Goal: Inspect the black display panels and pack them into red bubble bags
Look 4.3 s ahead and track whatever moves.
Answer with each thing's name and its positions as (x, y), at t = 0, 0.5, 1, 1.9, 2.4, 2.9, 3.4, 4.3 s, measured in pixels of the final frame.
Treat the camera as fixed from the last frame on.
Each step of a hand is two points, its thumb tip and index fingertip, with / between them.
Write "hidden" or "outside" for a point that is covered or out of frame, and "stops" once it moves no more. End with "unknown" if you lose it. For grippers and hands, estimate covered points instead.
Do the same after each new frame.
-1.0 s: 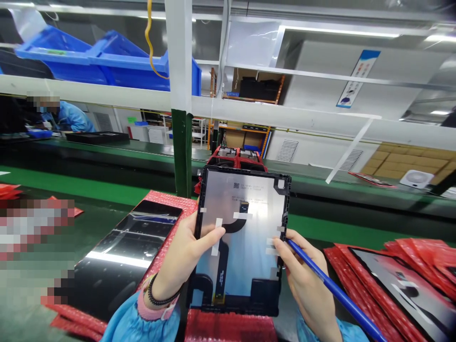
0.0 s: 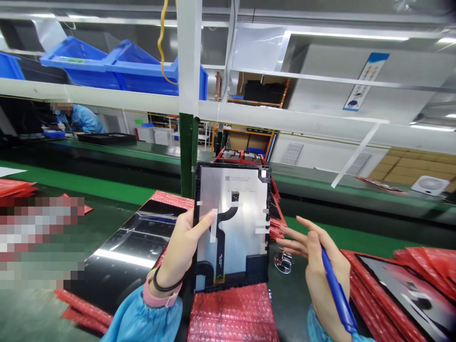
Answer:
black display panel with protective film: (232, 226) (264, 232) (258, 231) (269, 231) (281, 231) (233, 220) (227, 214) (225, 235)
blue pen-like tool: (336, 288) (333, 268) (334, 283) (342, 307) (357, 311) (311, 297) (296, 305) (346, 318)
left hand: (218, 212)/(218, 215) (229, 238)/(253, 228) (261, 300)/(277, 289) (252, 282)/(275, 287) (225, 216)/(223, 223) (173, 208)/(178, 202) (170, 206)/(172, 202) (169, 208)/(169, 214)
right hand: (311, 229)/(297, 219) (322, 242)/(284, 220) (297, 254)/(290, 231) (299, 272)/(286, 229) (323, 275)/(304, 232) (277, 277)/(273, 227) (260, 305)/(252, 245) (289, 272)/(280, 281)

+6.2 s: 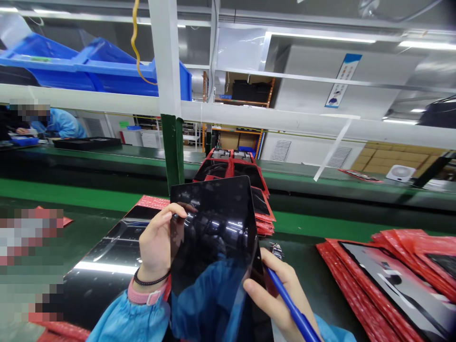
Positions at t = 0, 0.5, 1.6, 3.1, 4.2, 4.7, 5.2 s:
black display panel with protective film: (216, 258) (215, 260) (216, 256) (273, 279) (274, 273) (276, 279) (278, 281)
blue pen-like tool: (292, 309) (270, 293) (275, 301) hidden (334, 262) (328, 256) (322, 253)
left hand: (172, 212)/(183, 218) (173, 217)/(183, 219) (180, 226)/(186, 228) (229, 282)/(255, 285) (245, 297)/(238, 252) (266, 310)/(244, 240) (270, 317)/(271, 276)
right hand: (242, 278)/(237, 273) (235, 283)/(270, 226) (238, 288)/(255, 259) unknown

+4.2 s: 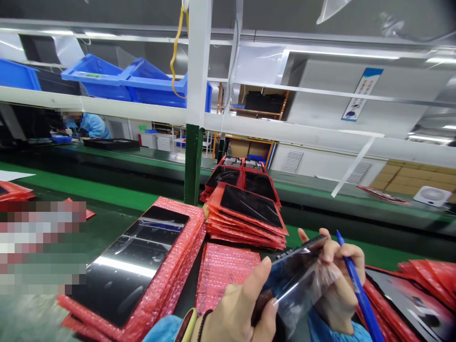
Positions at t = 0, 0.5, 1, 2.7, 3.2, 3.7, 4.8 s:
black display panel with protective film: (292, 290) (294, 296) (296, 298) (278, 294) (275, 295) (276, 296) (271, 333)
blue pen-like tool: (358, 287) (351, 280) (344, 275) (336, 264) (334, 263) (333, 263) (317, 272)
left hand: (261, 311)/(257, 263) (285, 327)/(261, 252) (290, 335)/(290, 293) (253, 265)/(247, 222) (247, 241)/(237, 212) (243, 234)/(236, 211) (228, 257)/(221, 233)
right hand: (324, 257)/(342, 255) (323, 255)/(334, 249) (316, 254)/(327, 247) (299, 244)/(302, 234) unknown

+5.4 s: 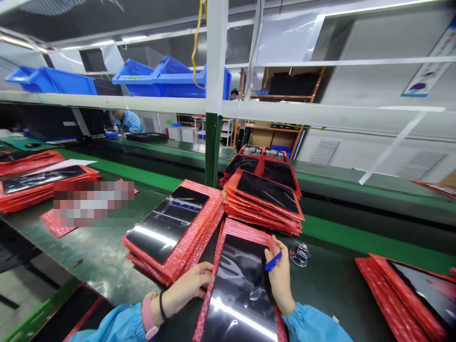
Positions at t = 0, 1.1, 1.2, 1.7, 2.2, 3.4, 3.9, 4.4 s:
black display panel with protective film: (241, 290) (168, 225) stops
black display panel with protective film: hidden (241, 280) (241, 280) (241, 280) (241, 282) (244, 273) (260, 237) (261, 227)
blue pen-like tool: (274, 261) (307, 270) (305, 271) (312, 297) (294, 314) (327, 309) (382, 303) (378, 293)
red bubble bag: (241, 280) (176, 232) stops
left hand: (218, 281)/(216, 276) (169, 208)/(172, 203) (169, 207)/(171, 200) (194, 233)/(195, 225) (218, 282)/(224, 264) (242, 256)/(240, 238) (242, 217)/(238, 199) (247, 210)/(243, 196)
right hand: (267, 248)/(273, 242) (302, 262)/(299, 248) (299, 262)/(297, 248) (294, 267)/(292, 272) (258, 291)/(272, 311) (293, 275)/(293, 287) (318, 249)/(305, 244) (303, 231)/(307, 247)

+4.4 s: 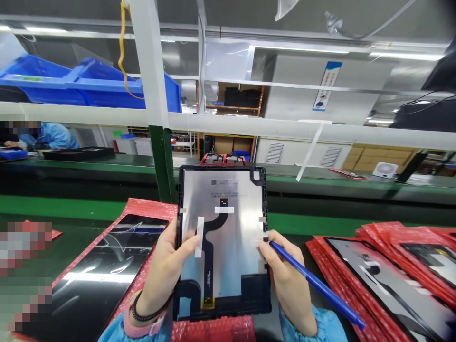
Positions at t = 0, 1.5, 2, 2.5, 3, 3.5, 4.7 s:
black display panel with protective film: (222, 242) (240, 238) (243, 228) (259, 227) (232, 232) (210, 222) (213, 231)
blue pen-like tool: (316, 283) hidden (295, 263) (311, 278) (291, 275) (254, 290) (270, 286)
left hand: (200, 232)/(198, 215) (217, 246)/(236, 237) (229, 294)/(250, 300) (208, 229)/(207, 238) (174, 218)/(174, 214) (149, 221)/(151, 216) (161, 214)/(163, 212)

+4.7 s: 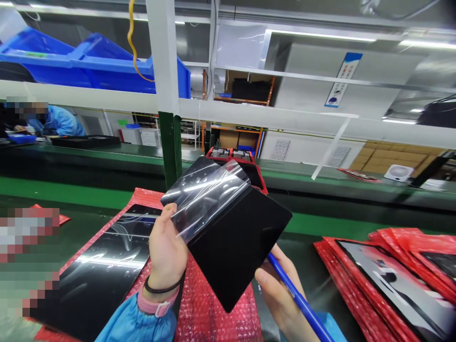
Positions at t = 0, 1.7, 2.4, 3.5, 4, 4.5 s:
black display panel with protective film: (224, 228) (224, 251) (228, 255) (242, 248) (265, 265) (288, 268)
blue pen-like tool: (299, 298) hidden (300, 308) (369, 332) outside hidden
left hand: (171, 208)/(173, 205) (173, 216)/(181, 222) (183, 222)/(190, 229) (205, 260)/(216, 266) (223, 276)/(242, 284) (240, 295)/(215, 263)

